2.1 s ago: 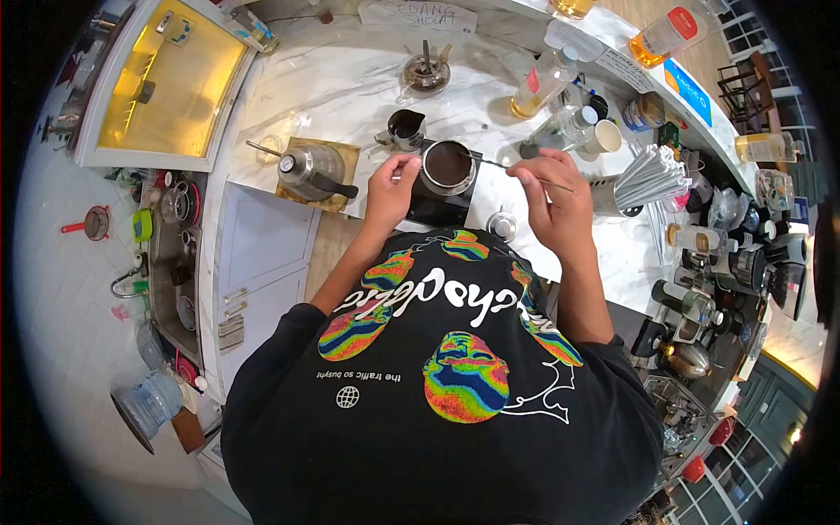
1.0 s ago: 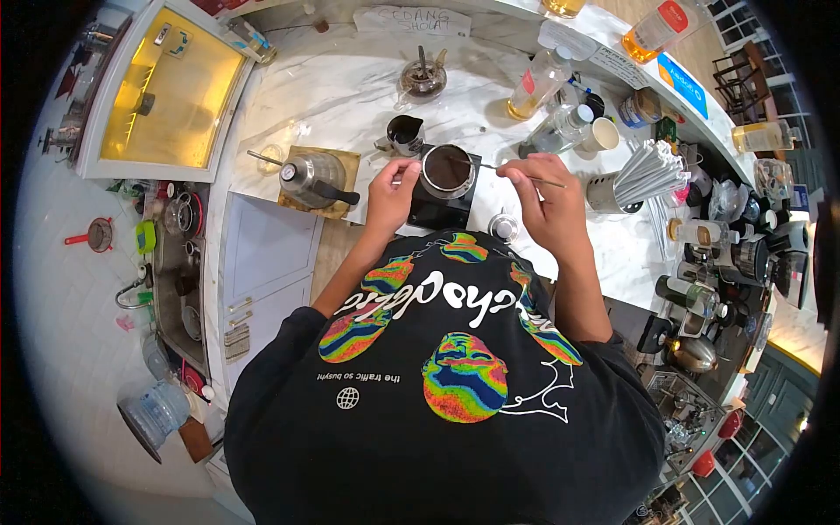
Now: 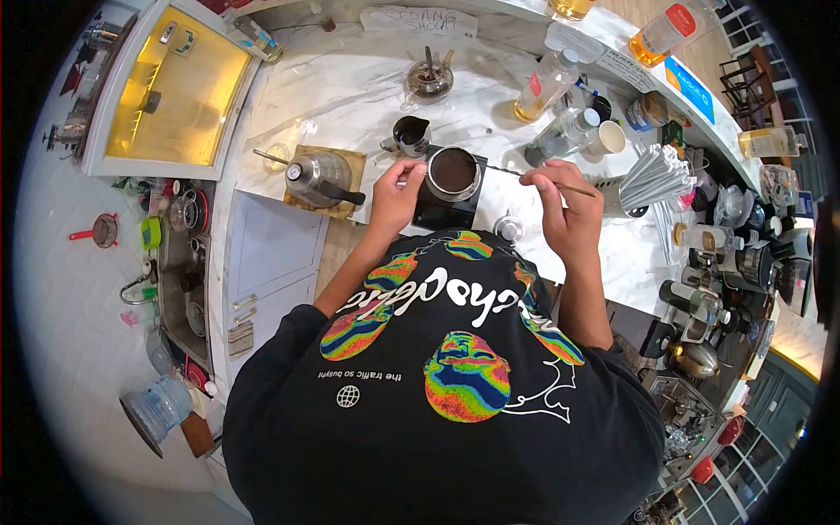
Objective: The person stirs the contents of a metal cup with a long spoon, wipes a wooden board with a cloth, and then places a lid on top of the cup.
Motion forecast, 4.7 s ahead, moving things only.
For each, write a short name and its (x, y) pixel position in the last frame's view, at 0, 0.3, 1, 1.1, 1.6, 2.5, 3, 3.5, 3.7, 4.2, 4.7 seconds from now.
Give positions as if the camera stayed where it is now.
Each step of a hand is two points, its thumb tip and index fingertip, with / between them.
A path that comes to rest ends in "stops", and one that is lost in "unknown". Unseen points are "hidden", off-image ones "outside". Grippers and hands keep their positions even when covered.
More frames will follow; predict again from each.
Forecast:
long metal bar spoon: (530, 177) (542, 181) (541, 183) (543, 188) (528, 189) (528, 202) (512, 214) (524, 209) (528, 206) (537, 199) (531, 214)
right hand: (533, 173)/(528, 175) (549, 175)/(541, 178) (546, 177)/(540, 178) (551, 182)/(544, 183) (531, 187)/(529, 187) (527, 203)/(529, 204) (512, 216)/(516, 215) (529, 210)/(527, 210) (532, 206)/(530, 208) (550, 198)/(540, 197) (557, 214)/(540, 207)

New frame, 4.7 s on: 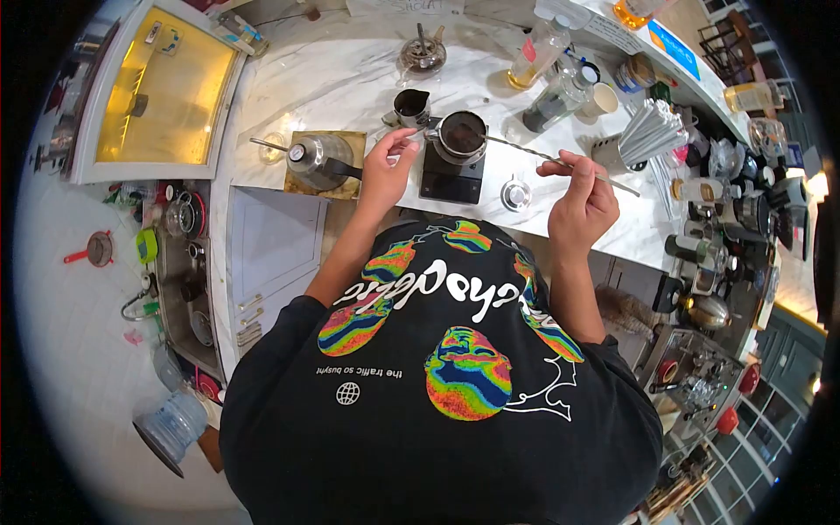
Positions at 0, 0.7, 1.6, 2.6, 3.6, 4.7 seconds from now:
long metal bar spoon: (551, 159) (498, 190) (450, 206) (489, 189) (517, 167) (536, 145)
left hand: (415, 144)/(414, 129) (426, 140)/(429, 129) (428, 140)/(431, 132) (430, 140)/(433, 132) (429, 136)/(430, 129) (429, 136)/(427, 127)
right hand: (577, 156)/(559, 152) (529, 213)/(518, 197) (459, 218)/(456, 208) (511, 212)/(506, 196) (528, 173)/(521, 173) (541, 145)/(540, 147)

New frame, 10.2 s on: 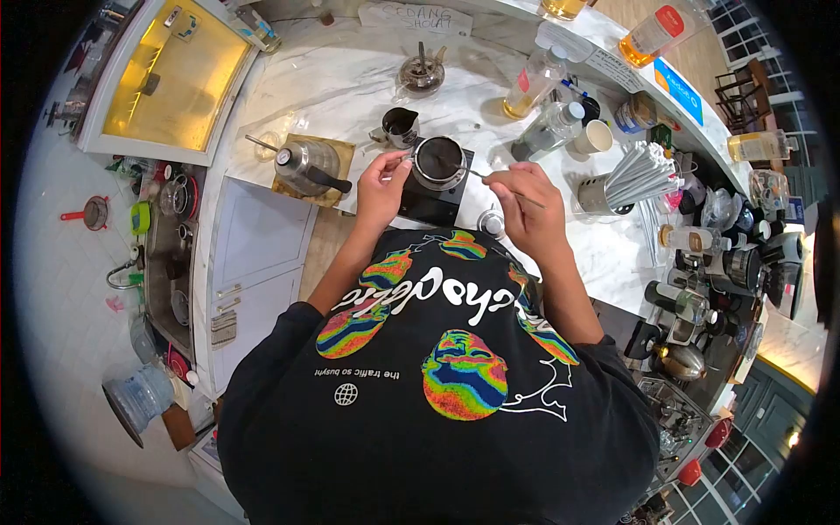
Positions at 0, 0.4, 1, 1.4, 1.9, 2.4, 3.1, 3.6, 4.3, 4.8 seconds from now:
long metal bar spoon: (491, 181) (489, 178) (494, 183) (491, 174) (518, 174) (532, 160) (455, 87) (436, 108) stops
left hand: (407, 160)/(406, 151) (407, 161)/(406, 152) (408, 161)/(407, 150) (407, 160)/(407, 150) (407, 163)/(405, 151) (389, 166)/(382, 150) (372, 157)/(370, 148) (377, 158)/(376, 151) (390, 192)/(388, 183) (347, 215)/(345, 206)
right hand: (496, 182)/(497, 183) (496, 181)/(496, 182) (499, 183)/(499, 184) (496, 172)/(497, 176) (522, 169)/(519, 175) (577, 155)/(552, 156) (469, 67)/(462, 79) (444, 93)/(441, 101) (495, 167)/(497, 154) (386, 185)/(387, 160)

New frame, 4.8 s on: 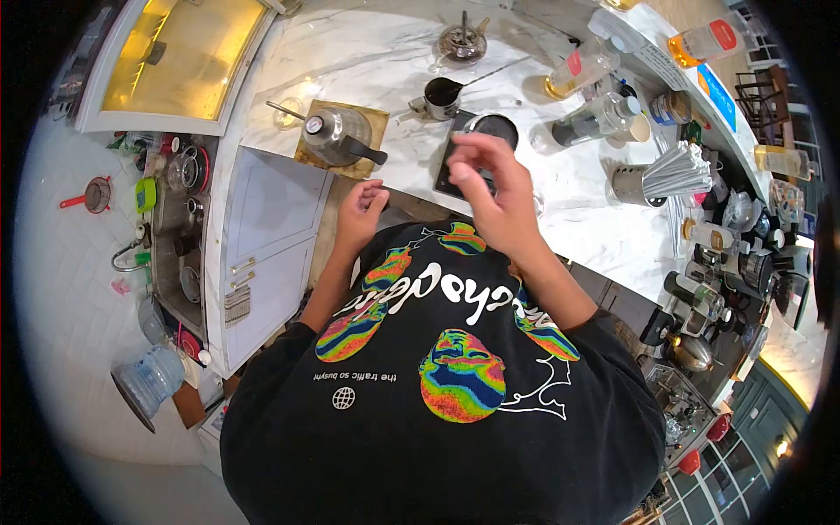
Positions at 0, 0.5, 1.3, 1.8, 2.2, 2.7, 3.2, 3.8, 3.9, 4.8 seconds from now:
steel gooseneck kettle: (337, 134) (331, 135) (333, 101) (351, 69) stops
stained yellow-brown cloth: (371, 129) (371, 129) (371, 129) (371, 129) (371, 129) (337, 137) (351, 172) (407, 173) (405, 170) (428, 173)
left hand: (384, 190)/(381, 180) (287, 133)/(274, 126) (285, 72)/(295, 64) (314, 35)/(321, 34) (312, 63)/(314, 56) (320, 118)/(324, 94) (345, 143)/(361, 132) (435, 138)/(430, 138) (438, 140)/(435, 138) (459, 130)/(449, 136)
right hand: (455, 166)/(457, 138) (346, 151)/(363, 139) (344, 113)/(362, 114) (360, 78)/(382, 77) (369, 98)/(404, 89) (371, 130)/(390, 121) (356, 153)/(363, 151) (473, 174)/(473, 174) (500, 185)/(496, 183) (541, 156)/(528, 152)

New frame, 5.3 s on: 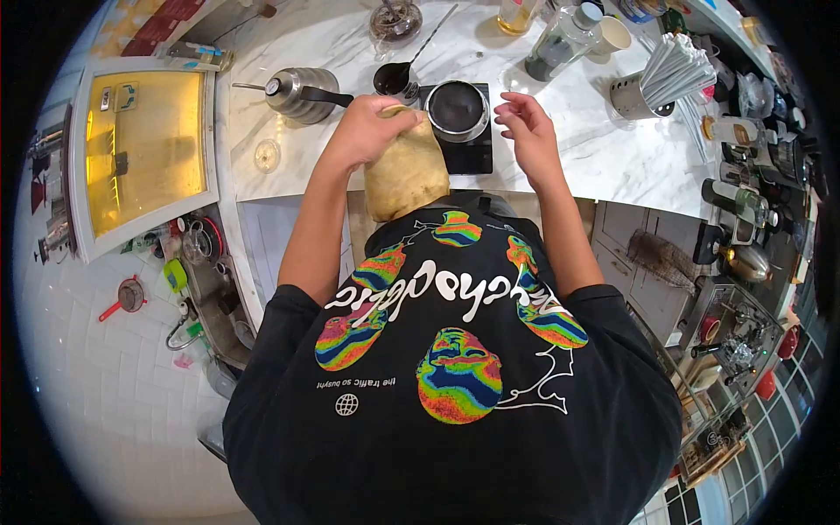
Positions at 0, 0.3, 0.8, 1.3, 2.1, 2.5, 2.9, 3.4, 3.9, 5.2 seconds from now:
stained yellow-brown cloth: (407, 168) (405, 168) (404, 170) (400, 172) (402, 175) (403, 178) (386, 173) (405, 172) (404, 171) (392, 174)
left hand: (419, 115)/(412, 124) (418, 116)/(411, 126) (418, 118)/(407, 130) (418, 120)/(404, 129) (419, 124)/(405, 135) (420, 127)/(405, 133) (405, 122)/(395, 125) (414, 113)/(408, 124) (416, 114)/(404, 123) (394, 121)/(382, 131)
right hand: (503, 110)/(499, 94) (483, 142)/(489, 91) (454, 146)/(479, 83) (449, 140)/(477, 82) stops

